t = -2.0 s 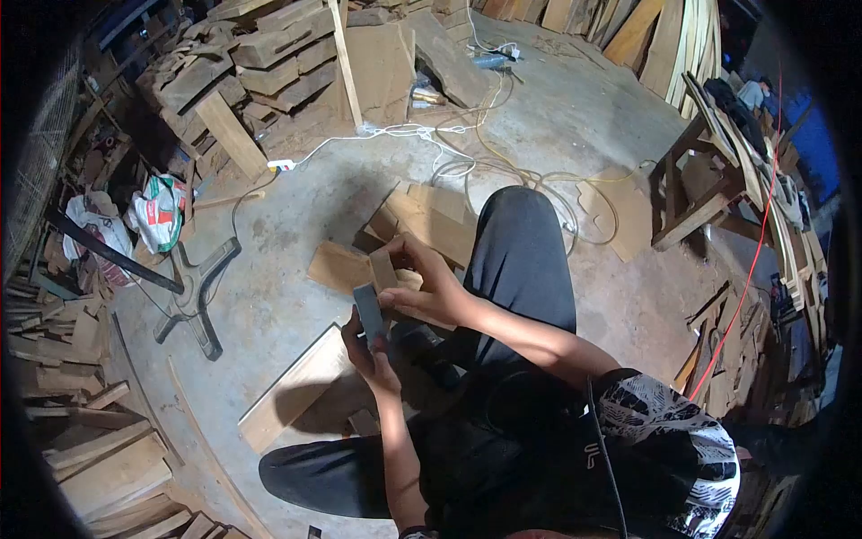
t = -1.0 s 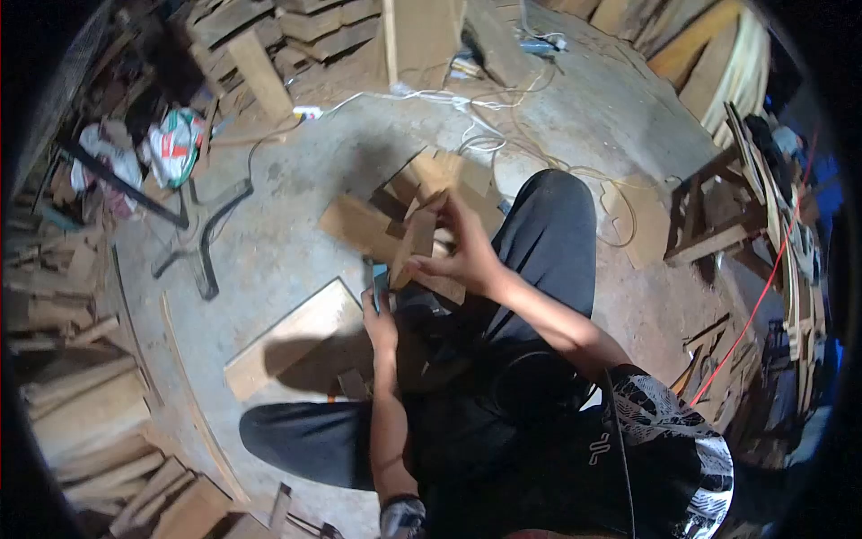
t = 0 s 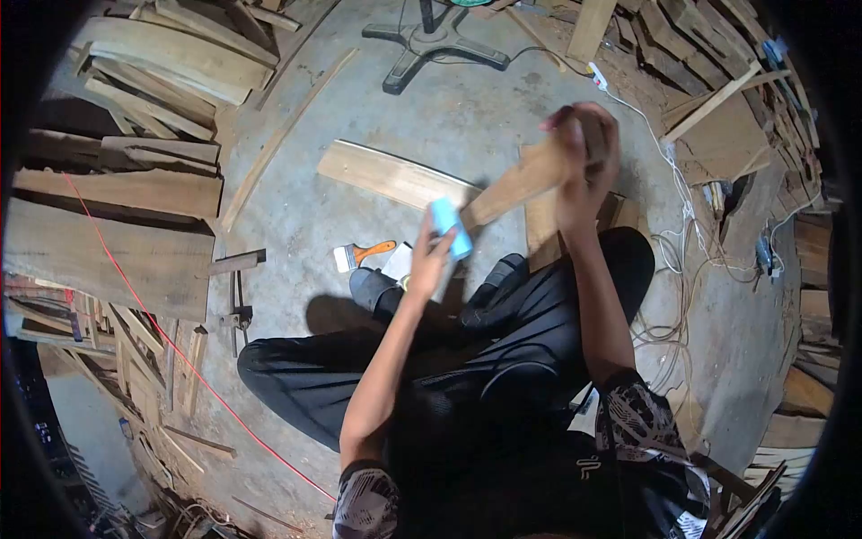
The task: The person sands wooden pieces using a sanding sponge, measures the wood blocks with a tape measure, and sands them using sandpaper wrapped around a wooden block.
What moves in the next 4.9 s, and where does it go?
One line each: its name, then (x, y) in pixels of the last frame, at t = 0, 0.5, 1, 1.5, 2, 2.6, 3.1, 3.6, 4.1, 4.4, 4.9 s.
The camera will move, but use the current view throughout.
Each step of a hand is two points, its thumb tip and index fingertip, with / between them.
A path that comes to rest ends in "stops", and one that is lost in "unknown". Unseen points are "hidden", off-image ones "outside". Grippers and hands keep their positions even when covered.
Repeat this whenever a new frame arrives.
blue sanding sponge: (451, 228) (470, 206) (471, 195) (473, 205) (488, 206) (485, 210) (530, 190) (491, 188) (492, 193) (496, 196) (415, 238)
long narrow wooden plank: (523, 182) (554, 185) (557, 149) (579, 162) (596, 167) (603, 170) (594, 161) (569, 158) (564, 166) (568, 170) (483, 201)
left hand: (454, 232)/(430, 208) (469, 209)/(459, 194) (474, 201)/(459, 174) (473, 216)/(463, 188) (498, 223)/(464, 182) (494, 222)/(460, 187) (541, 206)/(501, 164) (491, 189)/(479, 174) (495, 197)/(481, 177) (500, 206)/(491, 176) (417, 245)/(407, 228)
right hand: (570, 125)/(574, 108) (628, 153)/(619, 141) (592, 110)/(610, 110) (607, 120)/(623, 122) (615, 134)/(623, 125) (659, 169)/(615, 130) (655, 167)/(611, 125) (626, 160)/(598, 124) (642, 168)/(607, 130) (643, 177)/(612, 132) (620, 166)/(552, 120)

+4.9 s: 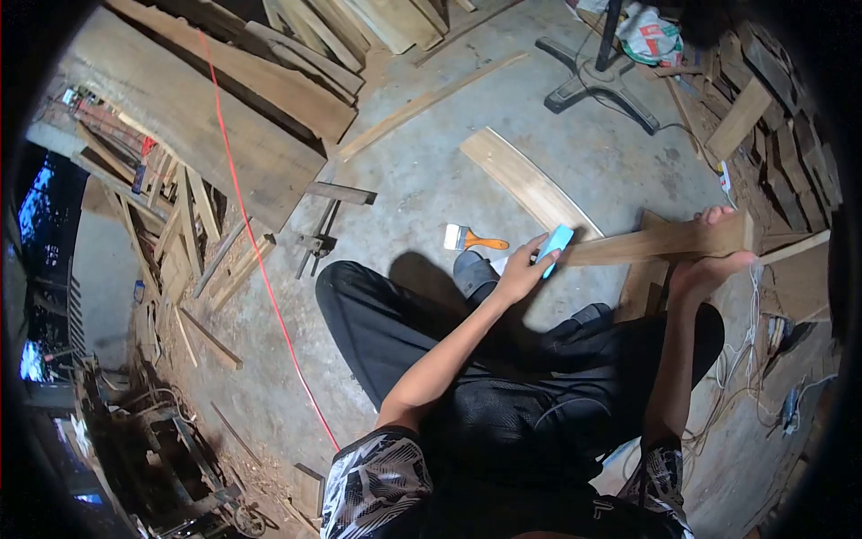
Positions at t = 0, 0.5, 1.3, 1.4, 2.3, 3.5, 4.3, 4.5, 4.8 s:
blue sanding sponge: (554, 249) (563, 264) (588, 284) (569, 280) (588, 231) (624, 240) (532, 161) (538, 169) (561, 206)
long narrow wooden plank: (649, 244) (624, 264) (634, 263) (626, 265) (682, 239) (667, 284) (687, 236) (669, 244) (679, 245)
left hand: (556, 256)/(546, 237) (566, 283)/(562, 242) (578, 304)/(584, 264) (569, 292)/(572, 262) (577, 262)/(583, 193) (599, 267)/(636, 208) (498, 151)/(542, 161) (496, 164)/(547, 164) (558, 208)/(564, 184)
right hand: (757, 263)/(720, 205) (720, 274)/(674, 218) (706, 285)/(679, 234) (707, 288)/(681, 237) (590, 236)/(619, 206) (587, 246)/(610, 210) (604, 237)/(623, 198) (630, 245)/(619, 202) (656, 257)/(626, 207)

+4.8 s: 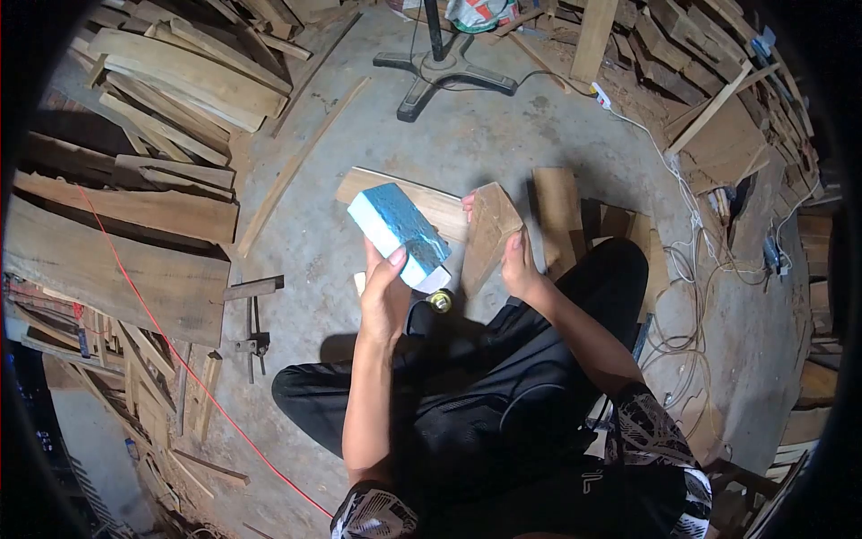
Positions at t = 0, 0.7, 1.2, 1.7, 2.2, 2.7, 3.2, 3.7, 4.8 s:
blue sanding sponge: (399, 234) (465, 233) (484, 233) (489, 212) (389, 284) (323, 251) (342, 251) (391, 255) (399, 299)
long narrow wooden plank: (488, 236) (494, 224) (527, 209) (539, 193) (478, 184) (420, 183) (422, 219) stops
short wide wooden board: hidden hidden hidden hidden hidden hidden hidden (614, 264) (625, 234)
left hand: (389, 243)/(399, 209) (478, 241)/(444, 187) (493, 263)/(457, 197) (507, 243)/(448, 183) (376, 276)/(384, 276) (309, 247)/(321, 245) (330, 245)/(338, 248) (383, 246)/(389, 253) (417, 310)/(390, 296)
right hand: (516, 233)/(472, 196) (483, 246)/(491, 200) (488, 242)/(511, 185) (516, 209)/(511, 190) (450, 242)/(452, 229) (422, 197)/(429, 187) (415, 211)/(425, 182) (604, 256)/(623, 241) (616, 248)/(628, 230)

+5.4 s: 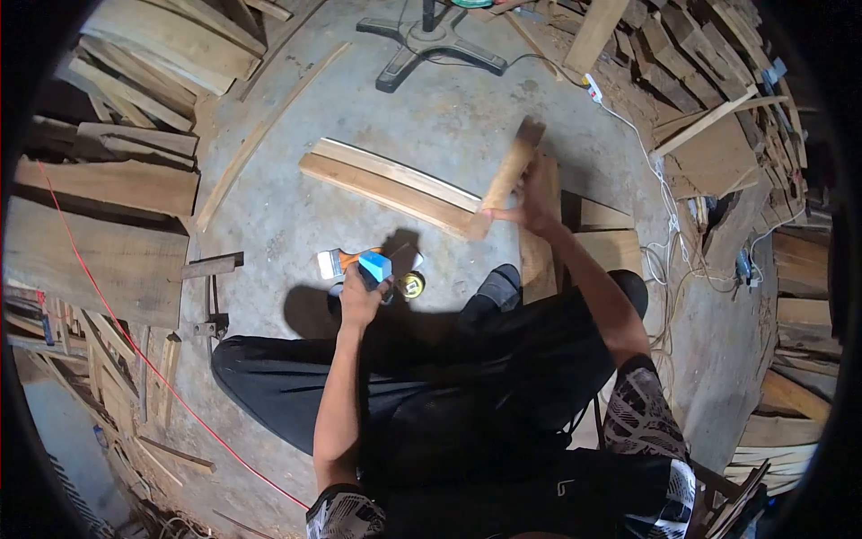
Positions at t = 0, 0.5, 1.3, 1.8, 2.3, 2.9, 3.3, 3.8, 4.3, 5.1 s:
blue sanding sponge: (373, 269) (364, 278) (488, 158) (470, 148) (473, 161) (502, 187) (453, 157) (468, 197) (477, 197) (478, 199)
short wide wooden board: (505, 179) (476, 192) (475, 213) (484, 193) (469, 201) (498, 223) (466, 200) (506, 205) (506, 206) (513, 206)
left hand: (389, 281)/(362, 267) (374, 285)/(349, 271) (513, 174)/(515, 136) (499, 154)/(486, 121) (505, 158)/(494, 119) (520, 203)/(528, 179) (485, 144)/(470, 129) (495, 178)/(475, 170) (501, 183)/(478, 167) (501, 184)/(486, 171)
right hand: (487, 213)/(532, 144) (470, 205)/(494, 155) (461, 200)/(474, 165) (466, 198)/(490, 159) (457, 232)/(469, 183) (456, 228)/(454, 204) (461, 239)/(478, 176) (507, 213)/(489, 178) (511, 172)/(493, 167) (516, 171)/(499, 168)

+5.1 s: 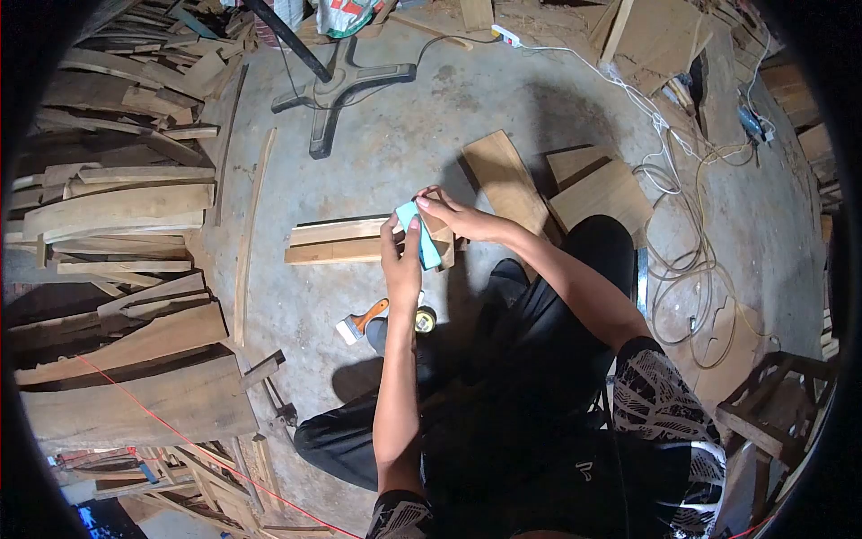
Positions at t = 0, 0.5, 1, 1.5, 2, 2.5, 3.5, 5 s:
blue sanding sponge: (419, 234) (433, 239) (428, 276) (436, 286) (436, 286) (436, 286) hidden (445, 278)
short wide wooden board: (442, 232) (450, 216) (456, 225) (464, 228) (469, 231) (467, 256) (460, 246) (446, 246)
left hand: (414, 223)/(402, 213) (435, 233)/(411, 216) (436, 279)/(405, 260) (402, 309)/(382, 294) (414, 313)/(404, 306) (440, 340)/(430, 323) (446, 278)/(599, 302) (449, 301)/(447, 291)
right hand: (422, 201)/(414, 202) (430, 189)/(429, 190) (465, 197)/(464, 191) (487, 202)/(489, 194) (480, 222)/(480, 215) (488, 253)/(499, 256) (503, 234)/(510, 233) (453, 235)/(466, 210)

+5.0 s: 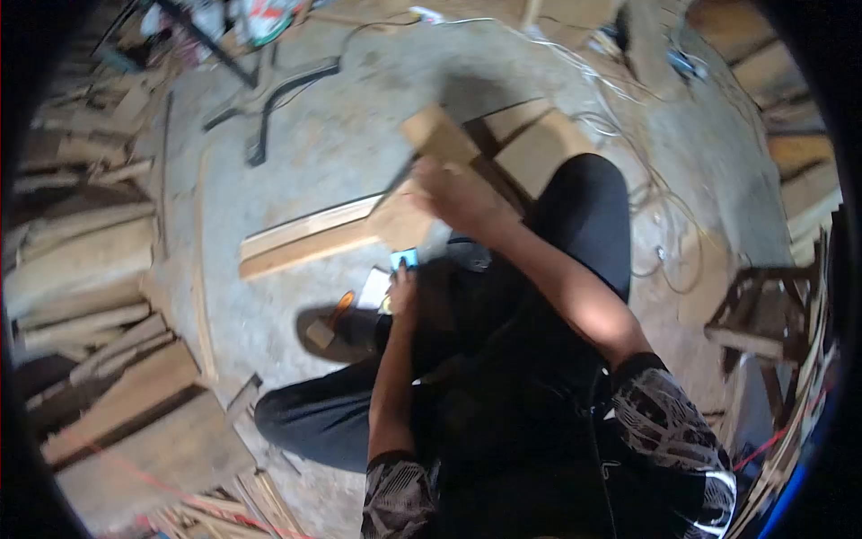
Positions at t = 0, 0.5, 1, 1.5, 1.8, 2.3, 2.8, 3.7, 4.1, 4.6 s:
blue sanding sponge: (404, 259) (392, 263) (349, 251) (420, 200) (396, 194) (444, 177) (410, 192) (437, 212) (389, 243) (327, 260)
short wide wooden board: (404, 212) (390, 222) (397, 198) (442, 189) (423, 191) (393, 207) (439, 187) (408, 211) (403, 214) (414, 248)
left hand: (415, 280)/(410, 270) (396, 284)/(373, 262) (338, 273)/(347, 252) (425, 233)/(400, 191) (407, 220)/(379, 191) (446, 213)/(426, 164) (409, 214)/(400, 183) (439, 241)/(418, 203) (388, 254)/(376, 248) (314, 269)/(331, 268)
right hand: (409, 198)/(417, 172) (407, 216)/(412, 188) (420, 194)/(416, 162) (436, 203)/(434, 164) (435, 202)/(429, 164) (450, 190)/(451, 167) (445, 209)/(432, 176) (453, 221)/(447, 171) (431, 229)/(424, 176) (441, 259)/(424, 211)

